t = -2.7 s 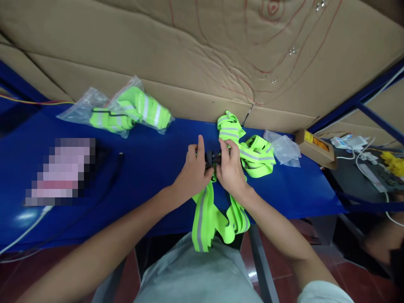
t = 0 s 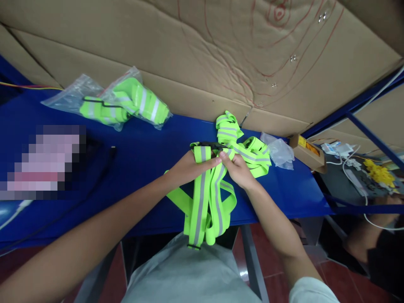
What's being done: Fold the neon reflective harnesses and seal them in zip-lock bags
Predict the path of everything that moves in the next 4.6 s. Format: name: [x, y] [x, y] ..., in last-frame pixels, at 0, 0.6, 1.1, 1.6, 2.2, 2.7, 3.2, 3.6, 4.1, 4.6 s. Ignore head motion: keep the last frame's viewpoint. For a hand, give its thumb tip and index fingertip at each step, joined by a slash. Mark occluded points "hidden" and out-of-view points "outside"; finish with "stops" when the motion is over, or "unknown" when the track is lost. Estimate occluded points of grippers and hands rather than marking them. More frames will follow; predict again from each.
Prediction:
neon green reflective harness: [207, 194] [202, 192] [203, 194] [205, 184] [201, 188] [206, 189] [203, 181] [198, 191] [204, 179] [197, 193]
left hand: [223, 158]/[222, 157] [219, 158]/[218, 147] [219, 163]/[214, 156] [225, 167]/[222, 162] [221, 165]/[220, 154] [216, 161]/[214, 156] [226, 171]/[231, 174] [224, 171]/[228, 173] [223, 180]/[230, 179] [222, 176]/[228, 177]
right hand: [220, 153]/[215, 166] [210, 153]/[213, 130] [191, 151]/[192, 146] [198, 131]/[208, 136] [200, 140]/[201, 139] [191, 150]/[198, 147] [198, 128]/[206, 141] [195, 141]/[195, 145] [196, 139]/[206, 144] [193, 162]/[193, 155]

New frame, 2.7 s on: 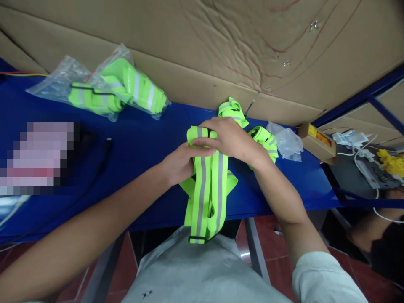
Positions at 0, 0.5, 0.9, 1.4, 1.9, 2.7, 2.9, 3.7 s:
neon green reflective harness: [208, 183] [204, 177] [199, 186] [205, 174] [199, 189] [208, 158] [215, 140] [245, 123]
left hand: [219, 153]/[217, 148] [230, 165]/[236, 167] [228, 166]/[232, 167] [228, 175]/[235, 174] [226, 170]/[233, 171] [223, 146]/[227, 150] [217, 135]/[209, 123] [221, 153]/[216, 148]
right hand: [191, 142]/[199, 138] [198, 115]/[208, 132] [195, 131]/[196, 136] [196, 129]/[207, 135] [193, 155]/[193, 147] [200, 116]/[214, 125] [214, 101]/[229, 108] [272, 71]/[257, 85]

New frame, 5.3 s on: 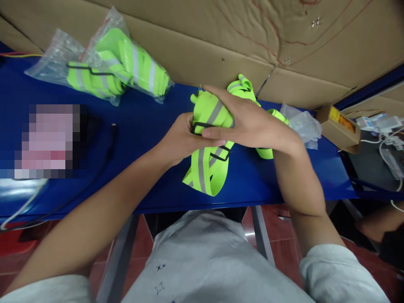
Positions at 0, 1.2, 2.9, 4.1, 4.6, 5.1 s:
neon green reflective harness: [210, 143] [213, 124] [211, 126] hidden [218, 132] [218, 128]
left hand: [228, 143]/[220, 129] [231, 139]/[228, 144] [187, 101]/[195, 105] unknown

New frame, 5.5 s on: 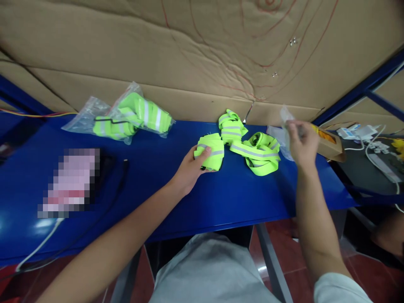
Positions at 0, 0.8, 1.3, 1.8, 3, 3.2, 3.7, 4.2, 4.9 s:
neon green reflective harness: [210, 152] [137, 173] [180, 217] [197, 205] [180, 188] [187, 185] [195, 180] [177, 172] [197, 160]
clear zip-lock bag: [287, 130] [198, 168] [199, 154] [194, 164] [190, 144] [196, 150] [201, 150] [172, 144] [177, 136]
left hand: [213, 148]/[211, 146] [137, 170]/[138, 157] [182, 218]/[173, 198] [200, 211]/[188, 188] [183, 192]/[161, 182] [192, 187]/[170, 174] [199, 186]/[182, 175] [181, 175]/[176, 168] [199, 171]/[184, 155]
right hand: [291, 126]/[286, 124] [178, 199]/[190, 181] [202, 177]/[201, 175] [201, 176]/[201, 178] [209, 179]/[202, 180] [210, 178]/[205, 180] [202, 183]/[200, 181] [193, 197]/[191, 178] [208, 167]/[208, 164]

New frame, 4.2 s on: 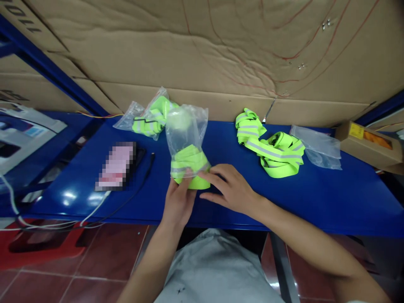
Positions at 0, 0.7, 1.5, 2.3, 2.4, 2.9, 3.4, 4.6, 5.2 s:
neon green reflective harness: [190, 167] [208, 157] [205, 154] [203, 174] [202, 172] [191, 177] [212, 176] [205, 173] [207, 177]
clear zip-lock bag: [187, 141] [191, 134] [191, 152] [209, 174] [208, 173] [197, 176] [211, 172] [207, 170] [209, 174]
left hand: [193, 170]/[190, 163] [208, 168]/[197, 152] [222, 166]/[218, 158] [245, 228]/[250, 206] [238, 256]/[254, 234] [220, 151]/[219, 150] [208, 144]/[214, 148] [210, 152]/[210, 148] [211, 156]/[213, 152]
right hand: [203, 192]/[201, 174] [217, 165]/[219, 162] [218, 169]/[217, 168] [216, 168]/[231, 181] [217, 168]/[226, 179] [223, 166]/[225, 166] [232, 151]/[232, 153] [231, 158]/[232, 160] [229, 164]/[234, 166]

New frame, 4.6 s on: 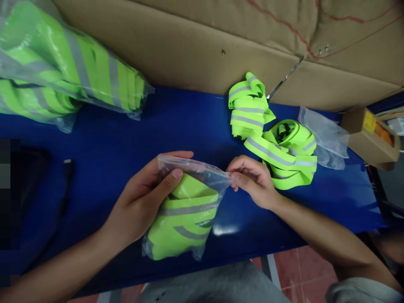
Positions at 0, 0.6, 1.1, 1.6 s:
neon green reflective harness: [183, 215] [186, 219] [191, 224] [196, 231]
clear zip-lock bag: [186, 207] [189, 210] [193, 216] [197, 223]
left hand: [189, 169]/[190, 156] [192, 176]/[195, 161] [198, 180]/[200, 166] [205, 188]/[208, 172]
right hand: [228, 175]/[229, 176] [224, 183]/[231, 184] [226, 184]/[234, 185] [226, 189]/[232, 188]

